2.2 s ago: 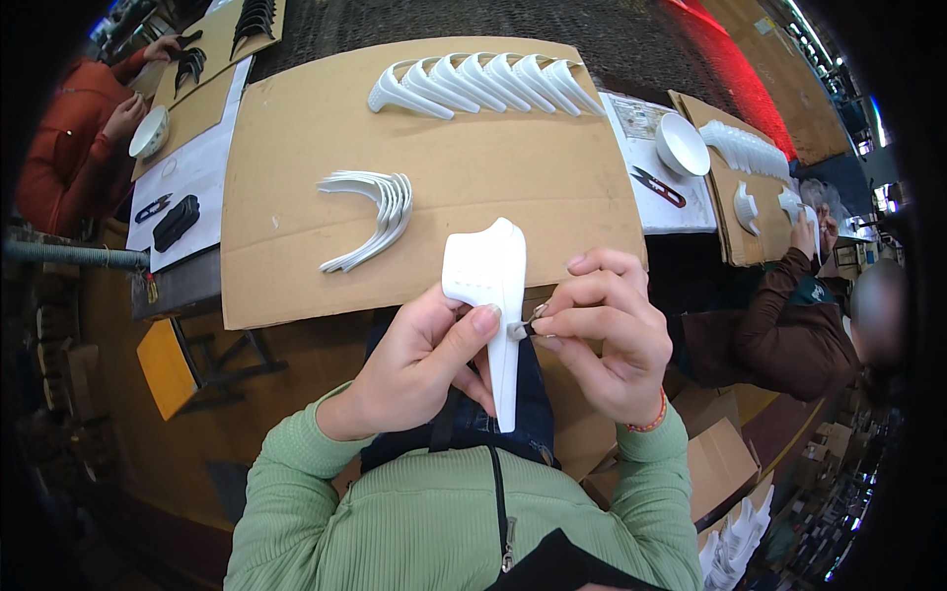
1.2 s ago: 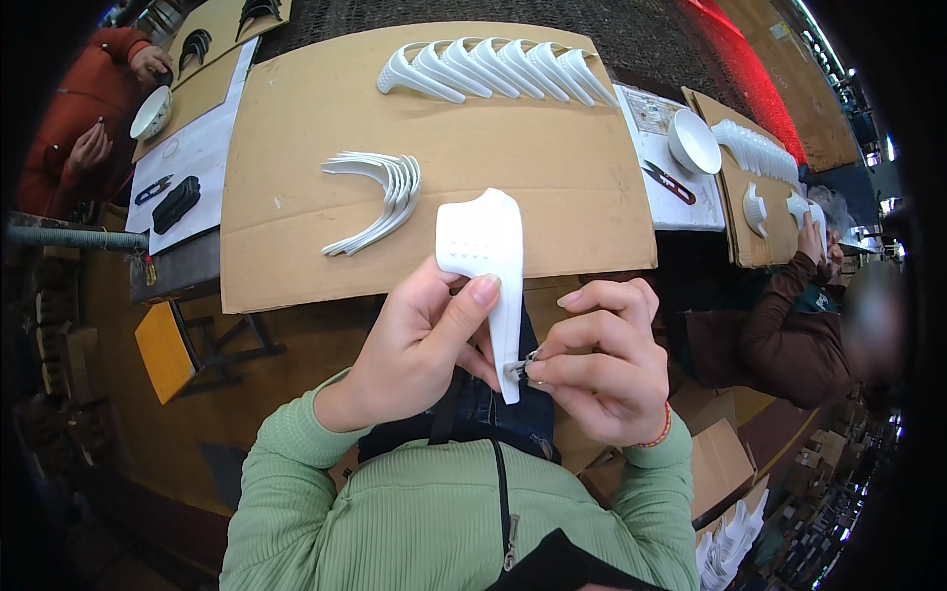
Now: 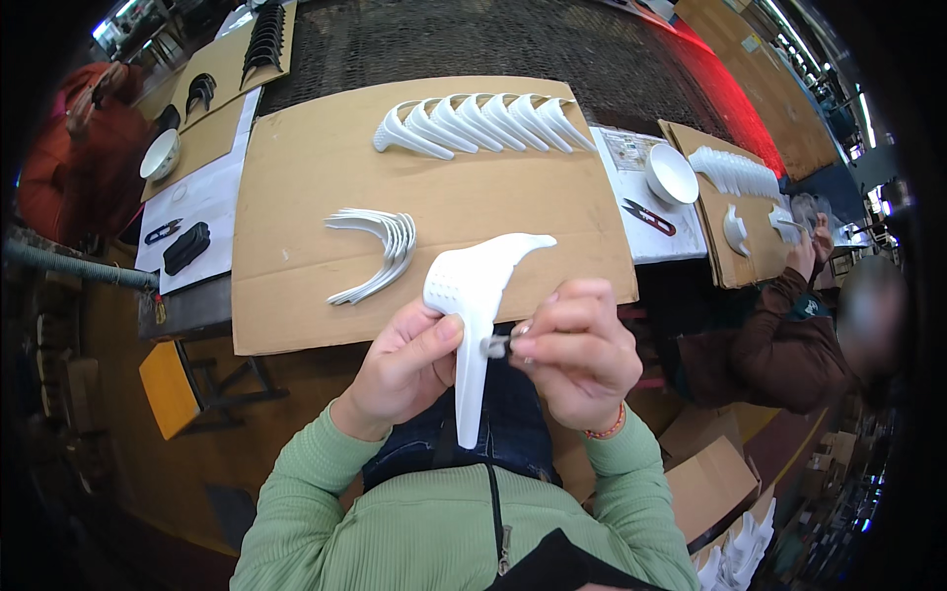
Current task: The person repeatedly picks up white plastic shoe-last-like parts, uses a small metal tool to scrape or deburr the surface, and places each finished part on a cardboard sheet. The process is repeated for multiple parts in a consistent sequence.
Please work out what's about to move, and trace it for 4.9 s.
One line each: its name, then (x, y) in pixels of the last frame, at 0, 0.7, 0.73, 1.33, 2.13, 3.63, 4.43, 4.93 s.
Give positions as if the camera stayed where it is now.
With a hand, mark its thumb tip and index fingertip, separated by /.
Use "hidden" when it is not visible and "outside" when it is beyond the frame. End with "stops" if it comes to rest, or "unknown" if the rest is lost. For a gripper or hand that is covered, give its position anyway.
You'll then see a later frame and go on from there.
white curved plastic heel piece: (471, 285) (324, 118) (326, 116) (332, 155) (371, 142) stops
small metal clip tool with pad: (499, 346) (502, 379) (504, 376) (526, 349) (541, 336) (695, 188) (674, 177) (700, 178)
white curved plastic heel piece: (382, 247) (382, 247) (382, 247) (382, 247) (382, 247) (376, 246) (308, 226) (430, 275)
left hand: (443, 322)/(486, 305) (317, 145)/(325, 128) (317, 138)/(324, 125) (327, 186)/(318, 151) (366, 169)/(366, 135) (387, 242)/(387, 215) (300, 258)/(296, 225) (423, 333)/(426, 262)
right hand: (509, 356)/(518, 347) (509, 383)/(515, 381) (512, 378)/(519, 375) (535, 354)/(543, 347) (552, 341)/(559, 331) (696, 193)/(697, 191) (671, 186)/(670, 186) (704, 179)/(702, 177)

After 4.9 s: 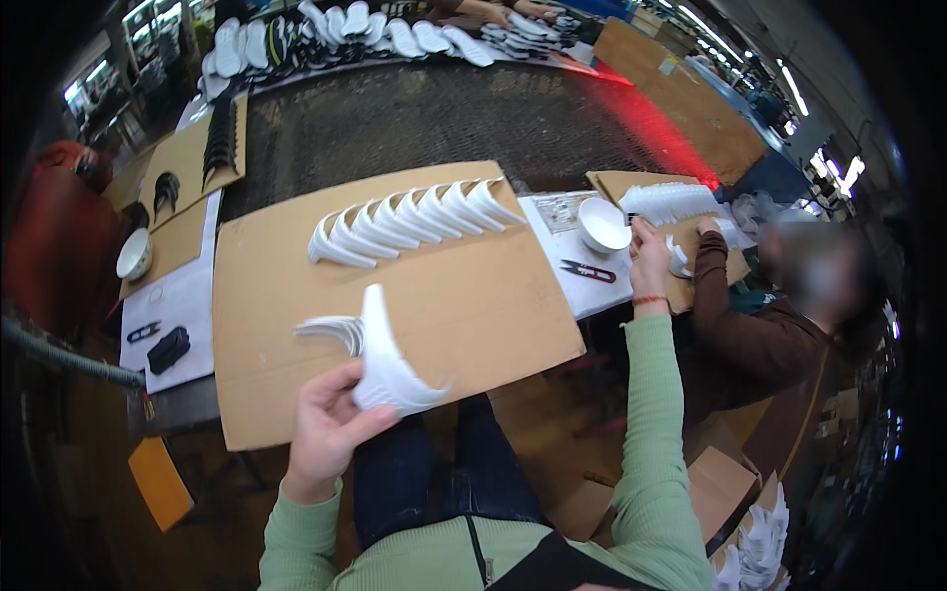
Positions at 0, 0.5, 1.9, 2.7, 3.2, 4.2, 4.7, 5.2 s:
small metal clip tool with pad: (630, 220) (503, 435) (487, 451) (481, 430) (483, 418) (493, 372) (501, 406) (475, 408)
white curved plastic heel piece: (386, 372) (465, 432) (462, 448) (461, 452) (466, 470) (468, 483) (454, 412) (453, 410)
left hand: (391, 419)/(384, 358) (461, 463)/(469, 380) (463, 475)/(456, 365) (461, 480)/(450, 361) (459, 502)/(458, 375) (451, 524)/(470, 402) (429, 418)/(458, 414) (449, 440)/(463, 429)
right hand: (634, 221)/(633, 219) (510, 445)/(515, 430) (498, 464)/(494, 451) (489, 442)/(494, 431) (491, 428)/(497, 420) (505, 383)/(513, 376) (509, 412)/(516, 400) (486, 414)/(490, 403)

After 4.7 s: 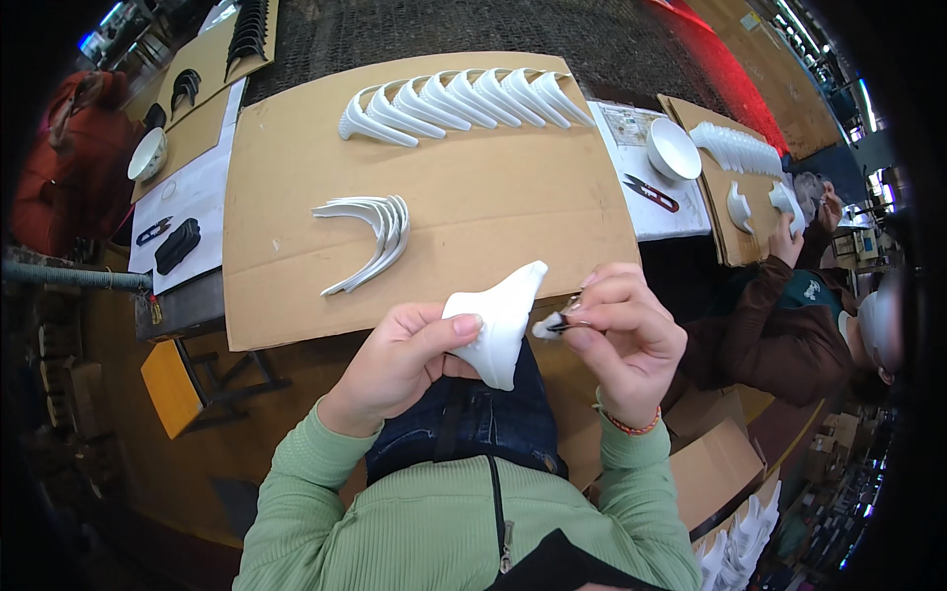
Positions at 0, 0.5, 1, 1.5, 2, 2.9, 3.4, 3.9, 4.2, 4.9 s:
small metal clip tool with pad: (555, 324) (522, 321) (519, 333) (517, 347) (512, 368) (501, 413) (570, 283) (479, 400) (460, 430) (518, 335)
white curved plastic heel piece: (494, 322) (492, 319) (494, 316) (493, 308) (484, 297) (463, 286) (492, 309) (464, 291) (392, 236) (322, 124)
left hand: (465, 326)/(499, 325) (486, 357)/(503, 345) (482, 345)/(504, 357) (480, 331)/(505, 348) (473, 321)/(503, 331) (462, 302)/(486, 317) (456, 336)/(501, 340) (429, 304)/(477, 313) (363, 257)/(406, 247) (301, 136)/(319, 133)
right hand: (563, 333)/(575, 320) (534, 331)/(542, 318) (533, 341)/(538, 330) (535, 358)/(538, 344) (531, 380)/(533, 366) (522, 425)/(519, 413) (569, 305)/(583, 290) (501, 409)/(496, 404) (480, 431)/(478, 429) (532, 340)/(536, 330)

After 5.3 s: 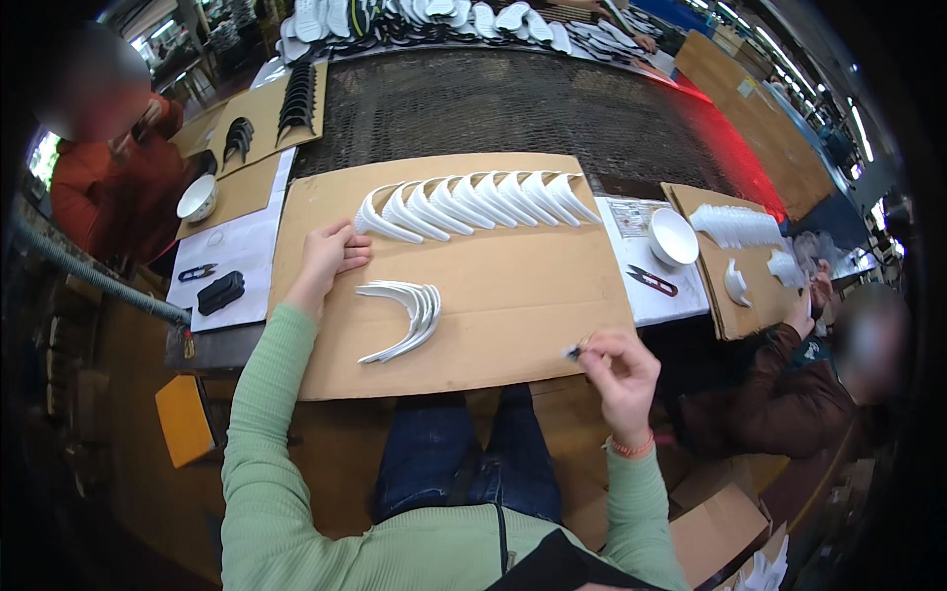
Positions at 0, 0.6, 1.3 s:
small metal clip tool with pad: (573, 352) (677, 243) (677, 237)
white curved plastic heel piece: (413, 312) (409, 318) (332, 310)
left hand: (349, 225)/(350, 220) (401, 304)/(400, 279) (337, 340)/(323, 292)
right hand: (587, 353)/(589, 347) (677, 244)/(679, 243) (681, 239)/(681, 237)

